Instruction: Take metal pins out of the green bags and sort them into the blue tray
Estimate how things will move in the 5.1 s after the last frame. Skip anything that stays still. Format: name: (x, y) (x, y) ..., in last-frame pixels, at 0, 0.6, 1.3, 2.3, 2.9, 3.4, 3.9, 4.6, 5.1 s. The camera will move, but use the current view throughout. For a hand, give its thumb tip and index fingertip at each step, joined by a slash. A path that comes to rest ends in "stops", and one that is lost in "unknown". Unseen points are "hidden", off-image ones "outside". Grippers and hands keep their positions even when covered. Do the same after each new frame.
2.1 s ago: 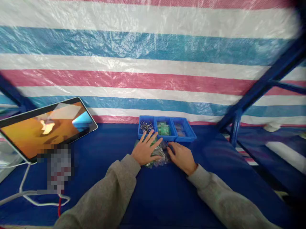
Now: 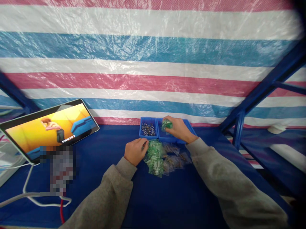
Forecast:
handful of green bags: (167, 125) (169, 155) (178, 161) (178, 161) (178, 161) (178, 161) (178, 161) hidden hidden
left hand: (148, 143)/(148, 144) (150, 145)/(152, 141) (161, 173)/(167, 159) (161, 169)/(159, 147) (160, 167)/(159, 146) (160, 166)/(159, 146) (160, 166)/(159, 147) (161, 164)/(159, 146) (164, 160)/(162, 145)
right hand: (167, 128)/(163, 122) (166, 153)/(164, 134) (164, 137)/(160, 129) (168, 135)/(163, 131) (181, 137)/(176, 126) (182, 136)/(177, 130) (184, 128)/(181, 128) (175, 154)/(170, 144) (169, 165)/(167, 147)

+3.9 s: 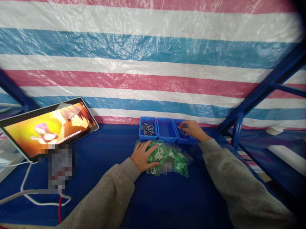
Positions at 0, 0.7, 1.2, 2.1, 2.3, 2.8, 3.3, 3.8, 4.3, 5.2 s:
blue plastic tray: (148, 128) (148, 128) (148, 128) (148, 128) (148, 128) (146, 127) (147, 124) (174, 133) (176, 136) (181, 133)
bunch of metal pins: (148, 129) (148, 129) (148, 129) (148, 129) (148, 129) (146, 129) (147, 124) (174, 139) (172, 147) (167, 151)
left hand: (159, 166)/(158, 146) (161, 164)/(158, 146) (163, 160)/(162, 145) (162, 157)/(160, 143) (161, 155)/(159, 144) (147, 139)/(147, 136) (149, 136)/(150, 134) (174, 155)/(171, 140) (178, 156)/(167, 133) (176, 155)/(168, 134)
right hand: (183, 128)/(180, 128) (174, 154)/(169, 143) (168, 164)/(166, 146) (166, 158)/(169, 138) (167, 156)/(170, 139) (173, 150)/(175, 137) (179, 139)/(179, 128) (184, 136)/(189, 124) (182, 145)/(189, 129) (186, 145)/(193, 129)

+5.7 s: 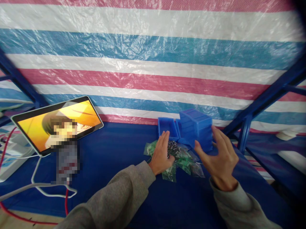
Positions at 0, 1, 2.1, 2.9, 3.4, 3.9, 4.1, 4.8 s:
blue plastic tray: (196, 130) (148, 125) (150, 126) stops
pile of green and clear bags: (174, 162) (174, 162) (174, 162) (174, 162) (174, 162) (169, 162) (170, 164) (167, 162)
left hand: (170, 156)/(170, 133) (148, 134)/(150, 133) (155, 138)/(155, 136) (156, 136)/(155, 137) (159, 141)/(162, 135) (169, 171)/(173, 156) (170, 170)/(174, 154) (163, 176)/(166, 150)
right hand: (197, 142)/(213, 127) (183, 137)/(184, 130) (179, 138)/(178, 135) (179, 139)/(177, 136) (182, 145)/(180, 135) (177, 167)/(175, 148) (176, 166)/(175, 148) (174, 172)/(175, 148)

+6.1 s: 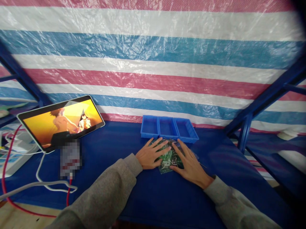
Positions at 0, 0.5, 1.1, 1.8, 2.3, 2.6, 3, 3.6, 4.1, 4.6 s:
left hand: (162, 161)/(171, 148) (159, 156)/(162, 144) (160, 169)/(163, 146) (160, 162)/(162, 145) (160, 168)/(160, 145) (159, 164)/(159, 145) (161, 158)/(163, 145) (161, 159)/(162, 146) (162, 173)/(163, 148) unknown
right hand: (171, 166)/(174, 145) (176, 163)/(176, 145) (176, 167)/(176, 147) (176, 163)/(174, 147) (176, 165)/(175, 146) (177, 165)/(176, 147) (174, 161)/(173, 145) (174, 161)/(174, 145) (184, 161)/(189, 147) (183, 162)/(188, 148)

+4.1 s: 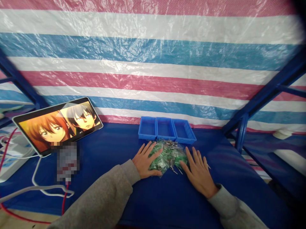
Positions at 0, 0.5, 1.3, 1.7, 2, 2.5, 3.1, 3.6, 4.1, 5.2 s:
small clear pin bag: hidden hidden hidden hidden hidden hidden (174, 162) (178, 153) (162, 140) (159, 140)
right hand: (182, 163)/(187, 148) (182, 163)/(186, 150) (174, 161)/(179, 145) (175, 160)/(180, 145) (176, 161)/(178, 147) (172, 172)/(172, 169) (174, 168)/(173, 169) (178, 159)/(176, 159) (165, 138)/(165, 139) (164, 139)/(163, 137)

